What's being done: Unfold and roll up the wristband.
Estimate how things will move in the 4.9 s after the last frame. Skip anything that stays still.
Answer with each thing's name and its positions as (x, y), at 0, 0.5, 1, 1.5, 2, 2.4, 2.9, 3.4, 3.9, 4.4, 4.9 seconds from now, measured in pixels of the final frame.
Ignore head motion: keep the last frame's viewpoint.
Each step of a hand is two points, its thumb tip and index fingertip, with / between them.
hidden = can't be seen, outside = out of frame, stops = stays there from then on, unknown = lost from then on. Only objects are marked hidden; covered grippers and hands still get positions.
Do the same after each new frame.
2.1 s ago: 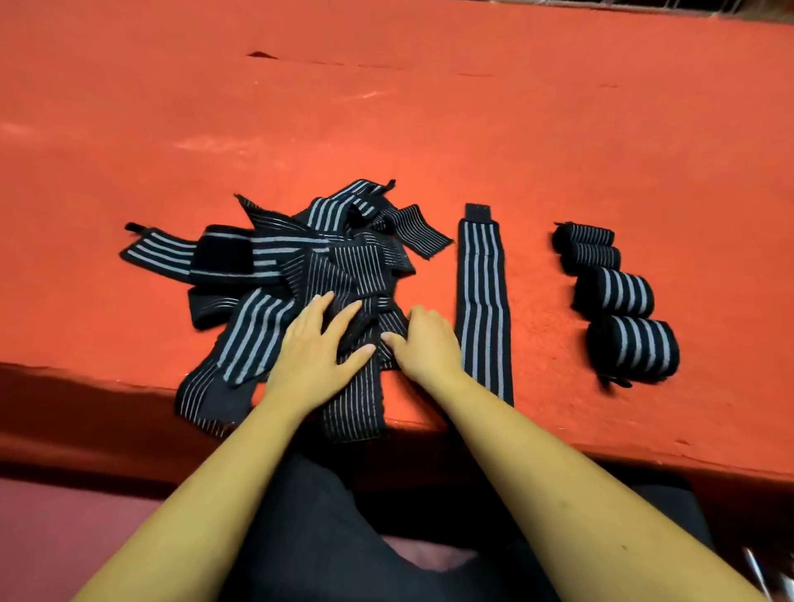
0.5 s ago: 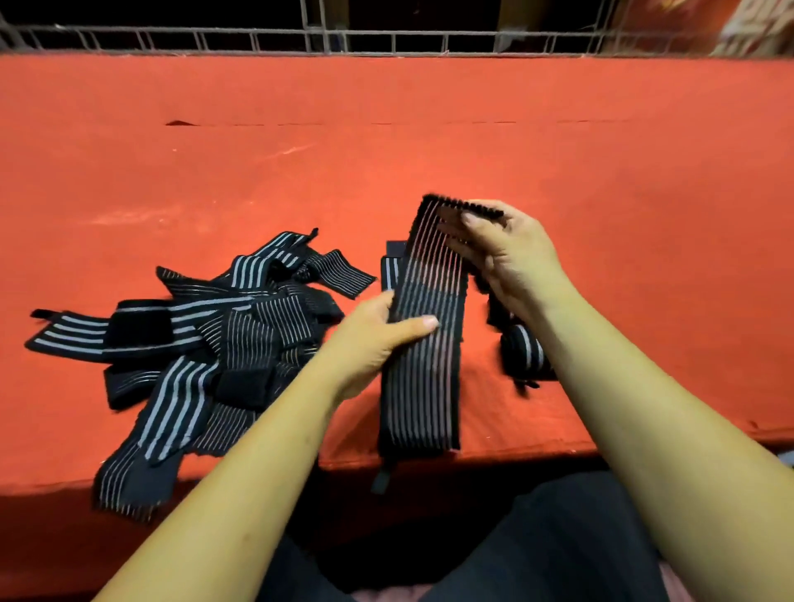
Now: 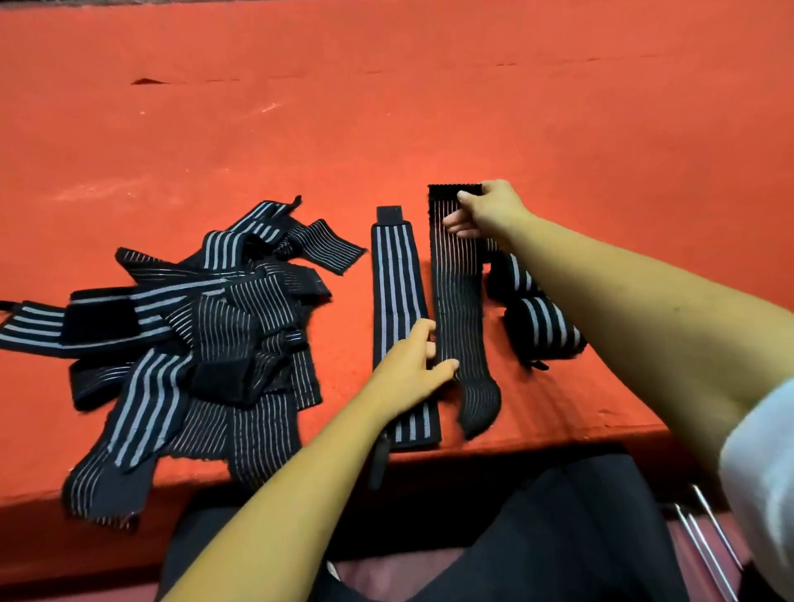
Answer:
black pinstriped wristband: (460, 304) (466, 331) (466, 351) (432, 351) (432, 351) (432, 351) (432, 351) (432, 351) (432, 351) (432, 351) hidden
black pinstriped wristband with velcro patch: hidden hidden hidden hidden (286, 360) (297, 365) (318, 315) (377, 328) (434, 258) (493, 311) (470, 325)
left hand: (463, 362)/(447, 337) (462, 371)/(456, 347) (449, 368)/(457, 366) (282, 374)/(267, 346) (253, 368)/(220, 341) (249, 368)/(240, 331) (254, 373)/(243, 335) (372, 348)/(365, 317) (389, 267)/(370, 277) (485, 374)/(457, 378) (471, 356)/(443, 369)
right hand: (463, 196)/(463, 203) (434, 234)/(444, 227) (431, 311)/(433, 306) (398, 353)/(399, 321) (289, 375)/(303, 349) (298, 366)/(300, 378) (359, 288)/(354, 314) (415, 318)/(418, 319) (541, 218)/(537, 197) (526, 182)/(509, 173) (447, 220)/(447, 213)

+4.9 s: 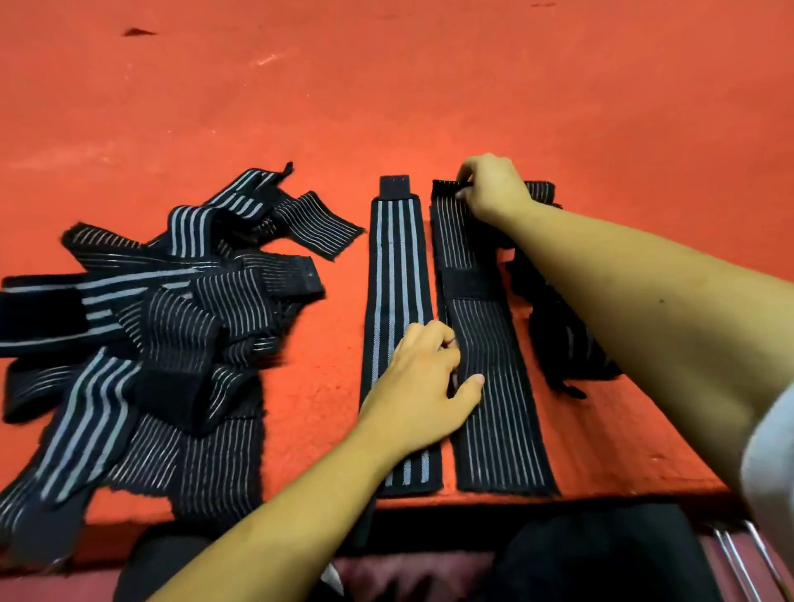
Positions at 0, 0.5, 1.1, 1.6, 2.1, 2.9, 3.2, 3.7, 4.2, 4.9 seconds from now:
black pinstriped wristband with velcro patch: (484, 329) (483, 332) (481, 289) (466, 267) (412, 337) (413, 332) (414, 333) (406, 309) (394, 299) (396, 303)
left hand: (482, 373)/(446, 390) (483, 379)/(449, 394) (476, 376)/(448, 370) (437, 383)/(425, 342) (339, 226)/(345, 233) (371, 222)/(379, 209) (374, 210)/(389, 230) (375, 217)/(386, 201) (362, 212)/(385, 210) (374, 218)/(379, 214)
right hand: (461, 195)/(462, 186) (461, 205)/(456, 203) (487, 79)/(491, 70) outside (385, 188)/(384, 184) (393, 218)/(394, 209) (405, 229)/(399, 217) (401, 219)/(395, 208) (391, 202)/(386, 214) (393, 206)/(386, 216)

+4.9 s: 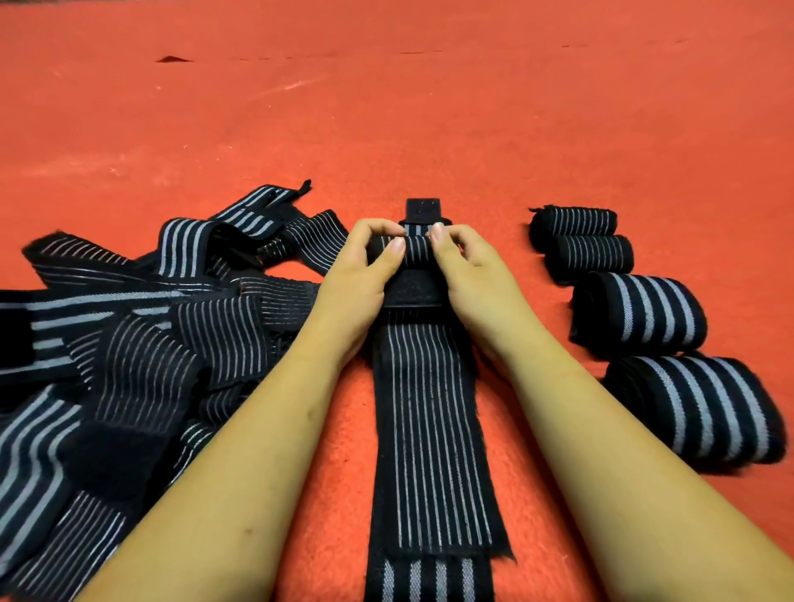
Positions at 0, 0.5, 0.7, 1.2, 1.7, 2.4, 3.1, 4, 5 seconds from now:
black pinstriped wristband with velcro patch: (424, 348) (419, 329) (419, 320) (417, 301) (410, 293) (434, 264) (434, 263) (422, 243) (540, 360)
left hand: (403, 241)/(410, 237) (397, 230)/(412, 237) (405, 244)/(416, 225) (415, 263)/(417, 244) (410, 241)/(411, 233) (426, 253)/(413, 261) (418, 265)/(405, 254) (404, 248)/(405, 240) (505, 332)/(506, 322)
right hand: (428, 227)/(417, 240) (419, 256)/(425, 235) (434, 224)/(422, 231) (436, 236)/(439, 215) (429, 217)/(419, 221) (449, 222)/(461, 217) (448, 241)/(452, 208) (431, 254)/(432, 213) (557, 333)/(543, 331)

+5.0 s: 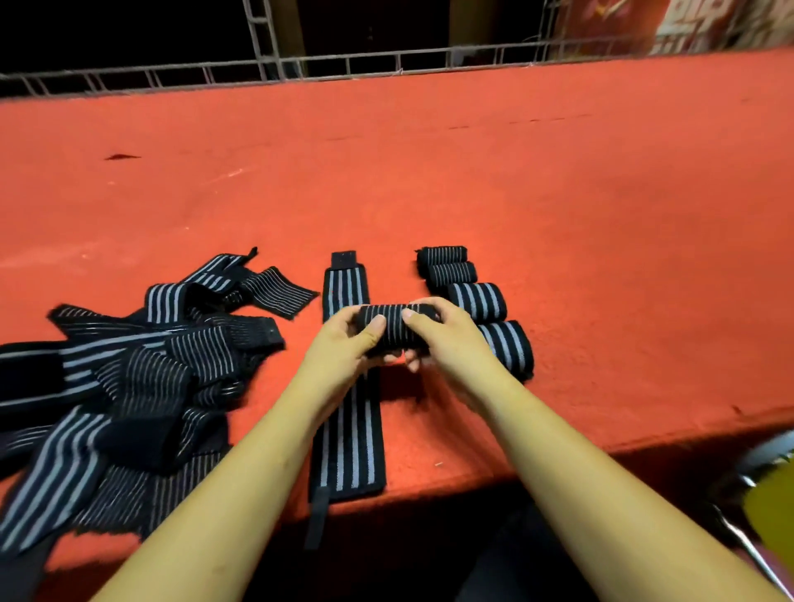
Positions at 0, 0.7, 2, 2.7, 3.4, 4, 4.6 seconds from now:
black pinstriped wristband: (395, 328) (503, 400) (510, 395) stops
black pinstriped wristband with velcro patch: (395, 328) (503, 400) (510, 395) stops
black pinstriped wristband: (205, 351) (205, 351) (199, 356) (228, 275) (221, 300) (205, 326) (293, 268)
black pinstriped wristband with velcro patch: hidden hidden hidden (198, 377) (193, 427) (189, 419) (161, 341)
left hand: (380, 319)/(385, 316) (484, 391)/(474, 387) (214, 385)/(195, 355) (166, 318)/(170, 313) (219, 258)/(230, 262) (190, 257)/(201, 273) (129, 305)/(112, 333)
right hand: (403, 313)/(402, 316) (516, 381)/(527, 387) (211, 360)/(234, 356) (274, 238)/(269, 241) (242, 251)/(235, 258) (221, 296)/(216, 313) (325, 244)/(314, 253)

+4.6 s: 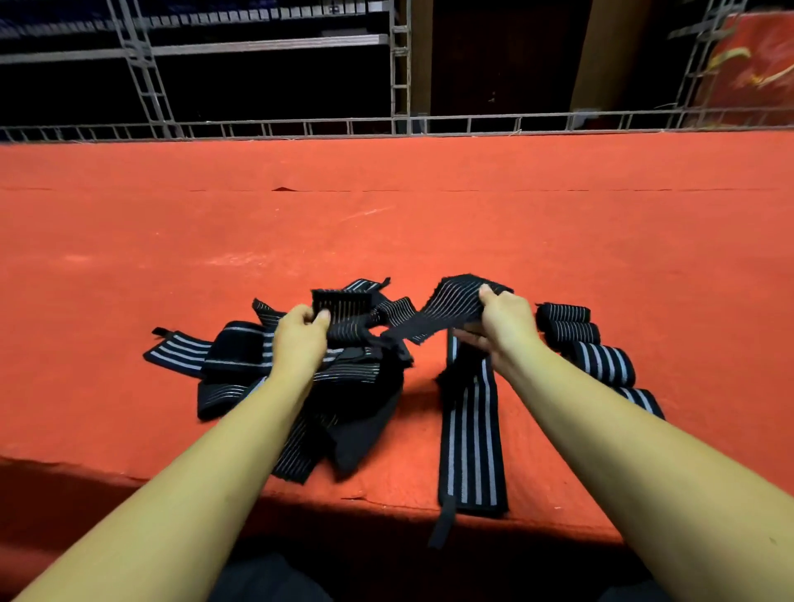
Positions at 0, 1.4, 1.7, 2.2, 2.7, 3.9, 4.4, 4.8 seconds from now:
black pinstriped wristband: (457, 304) (433, 333) (486, 359) (543, 402) (542, 405) (532, 442) stops
black pinstriped wristband with velcro patch: (351, 341) hidden (434, 416) (434, 416) (434, 416) (425, 392) (406, 407) (419, 384)
left hand: (325, 310)/(316, 328) (408, 277)/(405, 283) (445, 260)/(429, 237) (523, 393)/(536, 385) (525, 431)/(488, 424) (404, 381)/(389, 366) (386, 403)/(390, 390) (391, 373)/(403, 357)
right hand: (480, 288)/(469, 294) (443, 296)/(445, 292) (454, 300)/(452, 287) (544, 248)/(539, 242) (542, 283)/(543, 279) (420, 377)/(435, 381) (407, 414)/(413, 411) (419, 325)/(421, 364)

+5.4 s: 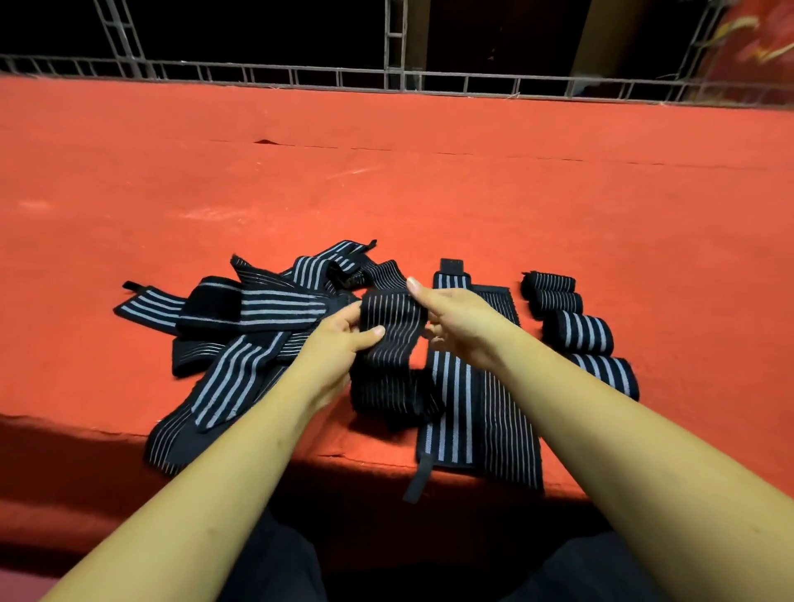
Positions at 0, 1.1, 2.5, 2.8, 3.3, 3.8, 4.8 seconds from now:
black pinstriped wristband with velcro patch: (390, 348) (445, 335) (526, 355) (518, 360) (506, 378) (514, 349) (611, 355)
left hand: (383, 335)/(394, 308) (442, 282)/(434, 280) (512, 408)/(477, 353) (517, 407)/(494, 339) (512, 400)/(495, 356) (508, 395)/(495, 357) (470, 237)/(483, 252)
right hand: (403, 282)/(401, 310) (440, 280)/(445, 277) (555, 259)/(541, 257) (539, 271)/(532, 272) (494, 288)/(494, 287) (512, 244)/(512, 238) (524, 246)/(527, 234)

